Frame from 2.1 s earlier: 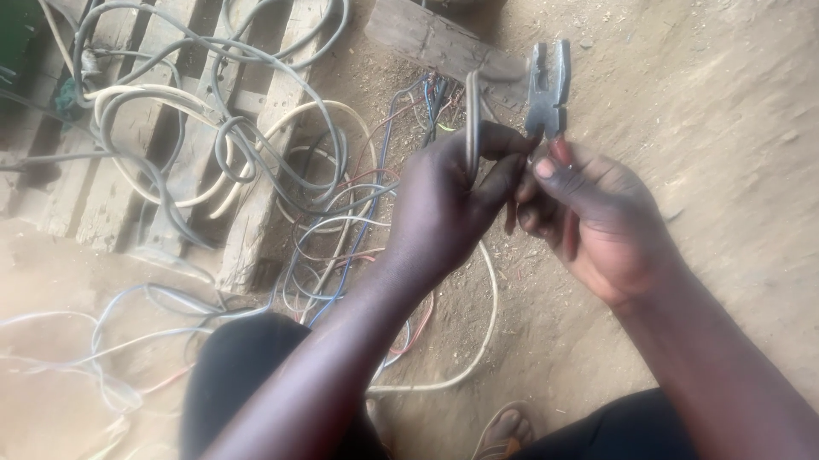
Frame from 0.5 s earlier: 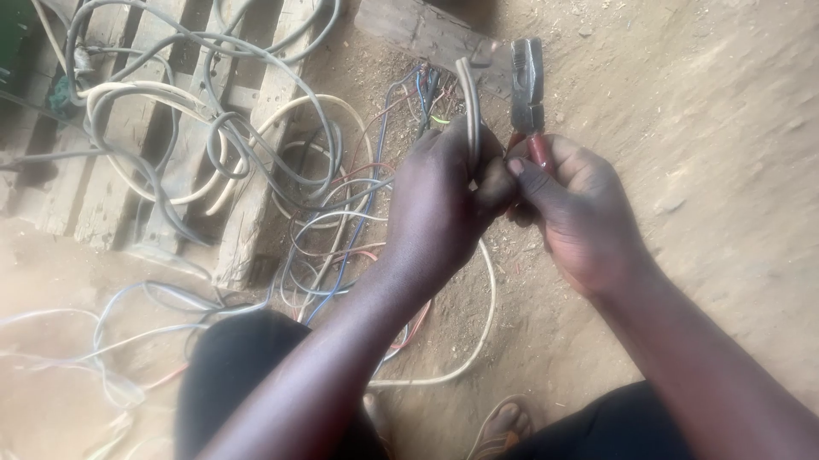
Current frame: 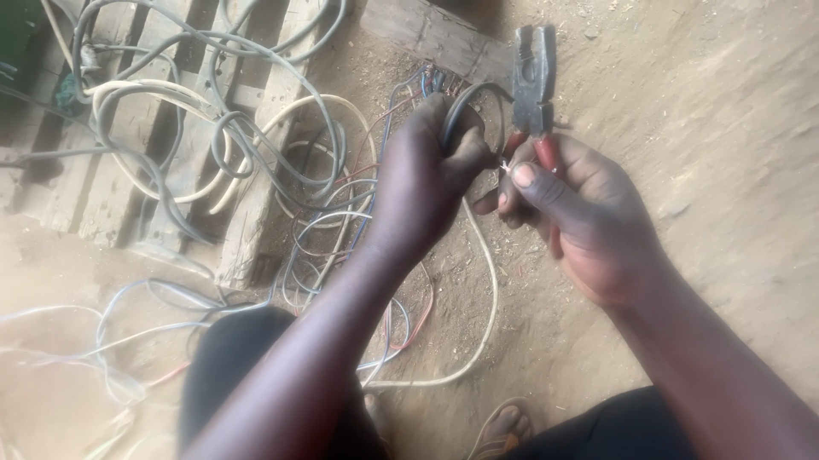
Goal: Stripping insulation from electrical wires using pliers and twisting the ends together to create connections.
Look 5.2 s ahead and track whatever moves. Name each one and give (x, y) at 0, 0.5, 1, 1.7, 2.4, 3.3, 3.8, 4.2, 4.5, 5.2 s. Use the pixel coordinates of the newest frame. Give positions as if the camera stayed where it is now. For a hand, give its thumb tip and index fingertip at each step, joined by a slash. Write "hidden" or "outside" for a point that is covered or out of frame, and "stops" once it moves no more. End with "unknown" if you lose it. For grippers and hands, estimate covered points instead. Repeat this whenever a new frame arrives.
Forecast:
red-handled pliers: (531, 129) (546, 121) (550, 112) (553, 115) (580, 119) (525, 131) (517, 137) (520, 132) (540, 123) (546, 122)
short grey two-core cable: (454, 118) (422, 99) (405, 127) (454, 177) (460, 176) (469, 185) (465, 188) (469, 182) (472, 182) (486, 188)
left hand: (477, 144)/(465, 151) (491, 154)/(495, 145) (499, 162)/(500, 164) (519, 173)/(492, 179) (510, 163)/(514, 170) (494, 166)/(491, 177) (487, 175)/(475, 179) (503, 184)/(478, 181) (489, 167)/(485, 174) (503, 173)/(494, 181)
right hand: (519, 169)/(507, 168) (533, 149)/(529, 164) (542, 144)/(536, 158) (523, 158)/(529, 160) (524, 152)/(548, 164) (503, 163)/(510, 171) (489, 170)/(496, 175) (503, 167)/(505, 178) (525, 168)/(512, 152) (517, 165)/(525, 173)

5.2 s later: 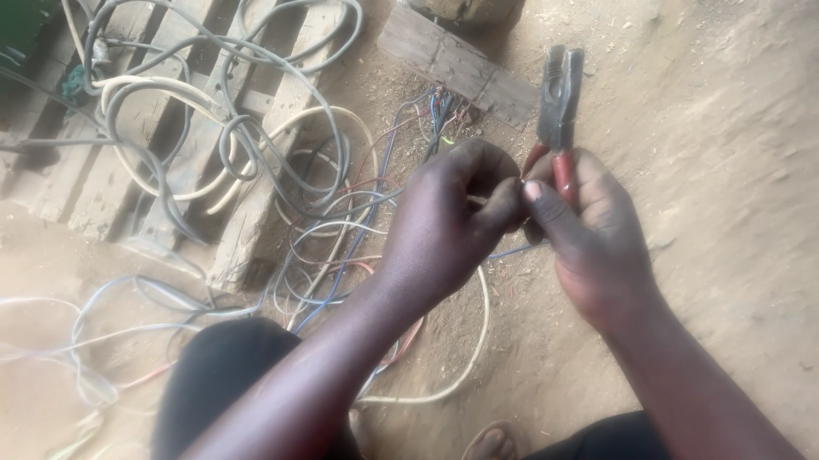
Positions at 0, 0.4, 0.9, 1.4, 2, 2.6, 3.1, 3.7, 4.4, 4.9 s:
red-handled pliers: (555, 148) (523, 145) (579, 155) (602, 136) (604, 158) (502, 199) (501, 202) (506, 206) (512, 200) (644, 186)
short grey two-core cable: (496, 204) (483, 204) (486, 211) (521, 224) (461, 232) (438, 254) (432, 259) (441, 266) (444, 268) (594, 323)
left hand: (515, 192)/(505, 199) (496, 197)/(485, 196) (484, 173)/(479, 177) (553, 202)/(548, 192) (484, 158)/(481, 164) (467, 169)/(474, 175) (468, 176)/(472, 182) (476, 180)/(481, 189) (483, 173)/(490, 196) (641, 306)/(624, 334)
right hand: (527, 186)/(533, 193) (498, 183)/(502, 186) (558, 208)/(558, 213) (593, 181)/(573, 160) (574, 173)/(590, 186) (489, 216)/(479, 230) (482, 208)/(493, 243) (497, 215)/(496, 221) (500, 214)/(515, 204) (638, 150)/(655, 185)

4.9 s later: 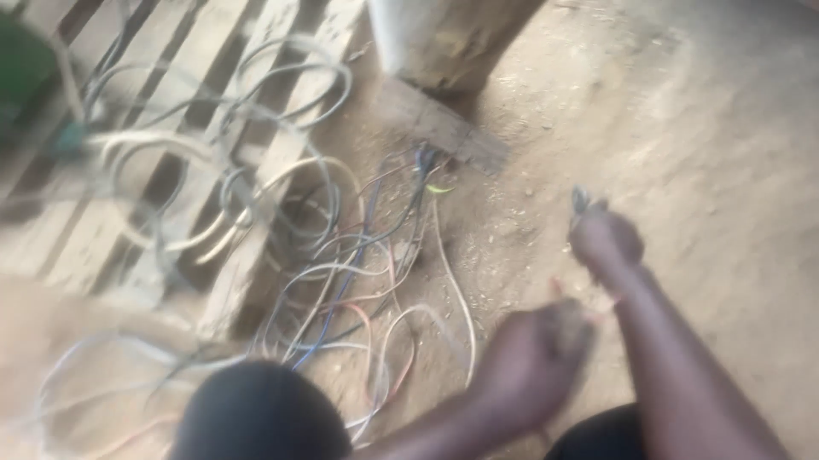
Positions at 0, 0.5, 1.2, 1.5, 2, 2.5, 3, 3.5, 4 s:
red-handled pliers: (589, 220) (542, 186) (524, 191) (553, 186) (535, 205) (524, 210) (520, 228) (492, 257) (492, 257)
short grey two-core cable: (557, 339) (432, 272) (433, 281) (477, 266) (450, 272) (429, 308) (408, 324) (399, 322) (401, 319)
left hand: (593, 321)/(582, 347) (452, 182)/(467, 208) (463, 199)/(466, 204) (430, 171)/(405, 185) (471, 189)/(480, 197) (498, 222)/(474, 252) (468, 221)/(473, 228) stops
right hand: (580, 190)/(597, 219) (504, 193)/(512, 190) (498, 191)/(501, 198) (530, 177)/(535, 178) (510, 200)/(507, 192) (492, 210)/(487, 197) (502, 216)/(507, 240) (484, 227)/(474, 195) (480, 204)/(491, 219)

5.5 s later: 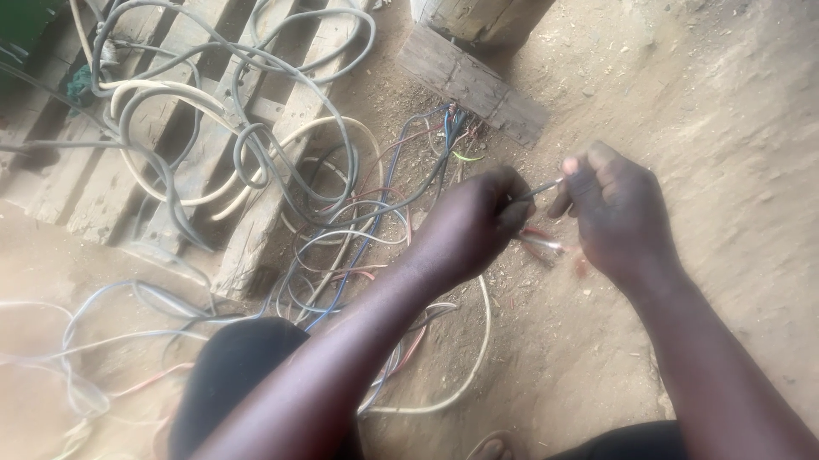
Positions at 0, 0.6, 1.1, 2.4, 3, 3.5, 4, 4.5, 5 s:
red-handled pliers: (531, 239) (531, 239) (531, 239) (531, 239) (531, 239) (531, 239) (531, 239) (531, 239) (516, 229)
short grey two-core cable: (514, 202) (512, 198) (487, 202) (494, 194) (484, 189) (474, 180) (473, 185) (482, 178) (457, 188)
left hand: (528, 211)/(521, 216) (522, 197)/(514, 211) (489, 171)/(478, 192) (542, 200)/(518, 207) (523, 193)/(506, 201) (509, 185)/(496, 196) (507, 186)/(498, 198) (506, 185)/(505, 188) (477, 191)/(482, 194)
right hand: (569, 156)/(559, 200) (544, 184)/(553, 196) (525, 222)/(532, 209) (589, 156)/(576, 199) (576, 152)/(562, 213) (550, 162)/(547, 212) (536, 173)/(535, 219) (543, 240)/(548, 256) (529, 243)/(545, 234)

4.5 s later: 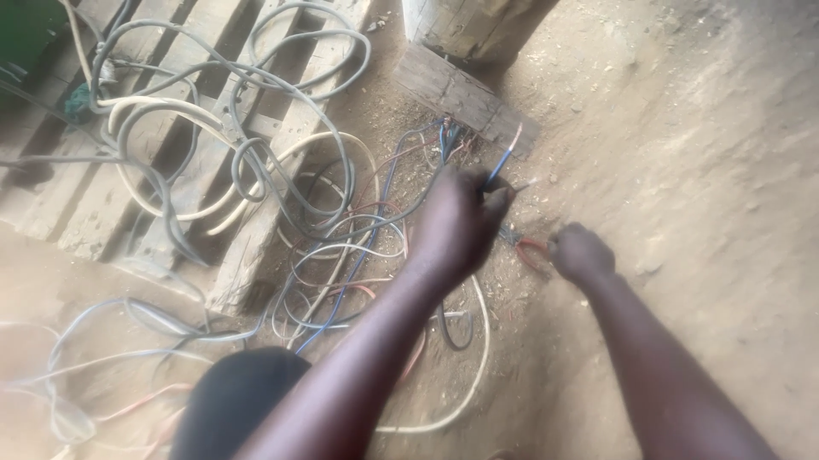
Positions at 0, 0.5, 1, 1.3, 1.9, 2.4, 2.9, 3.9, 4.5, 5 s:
red-handled pliers: (523, 244) (518, 240) (510, 254) (550, 227) (513, 215) (512, 209) (529, 208) (560, 216) (559, 199) (558, 186)
short grey two-core cable: (486, 188) (463, 198) (463, 194) (465, 185) (466, 178) (468, 180) (479, 182) (534, 229) (566, 184) (536, 227)
left hand: (510, 194)/(509, 198) (483, 201)/(486, 204) (485, 200)/(489, 205) (486, 187)/(495, 192) (494, 170)/(495, 173) (498, 187)/(491, 187) (508, 167)/(504, 192) (565, 205)/(556, 244) (623, 161)/(613, 145) (538, 157)/(542, 196)
right hand: (545, 250)/(550, 266) (529, 254)/(546, 244) (512, 268)/(529, 258) (539, 232)/(552, 245) (505, 231)/(499, 248) (500, 220)/(503, 254) (515, 226)/(529, 226) (559, 185)/(549, 205) (543, 203)/(560, 190) (531, 172)/(561, 168)

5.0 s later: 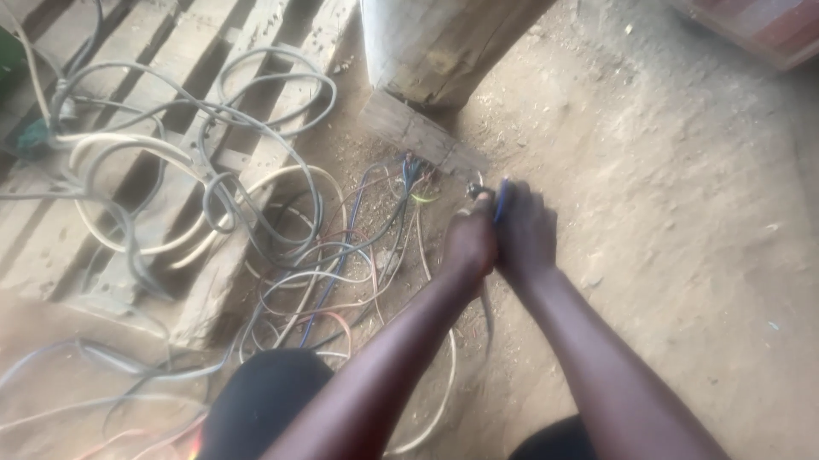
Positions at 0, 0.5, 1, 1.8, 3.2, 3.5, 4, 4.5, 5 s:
red-handled pliers: (504, 213) (610, 234) (604, 247) (499, 247) (485, 259) (487, 260) (488, 264) (473, 244) (495, 236)
short grey two-core cable: (488, 249) (585, 352) (471, 241) (431, 207) (423, 208) (428, 211) (434, 207) (411, 209) (453, 226)
left hand: (486, 188)/(492, 222) (548, 266)/(529, 289) (490, 207)/(473, 256) (477, 213)/(485, 220) (463, 223)/(463, 229) (473, 235)/(467, 242) (476, 245)/(467, 244) (464, 228)/(465, 234) (503, 218)/(483, 245)
right hand: (482, 201)/(506, 197) (566, 215)/(561, 224) (591, 247)/(600, 287) (477, 240)/(473, 242) (449, 259)/(453, 269) (450, 263)/(449, 276) (462, 273)/(462, 272) (446, 252)/(479, 241) (486, 239)/(501, 221)

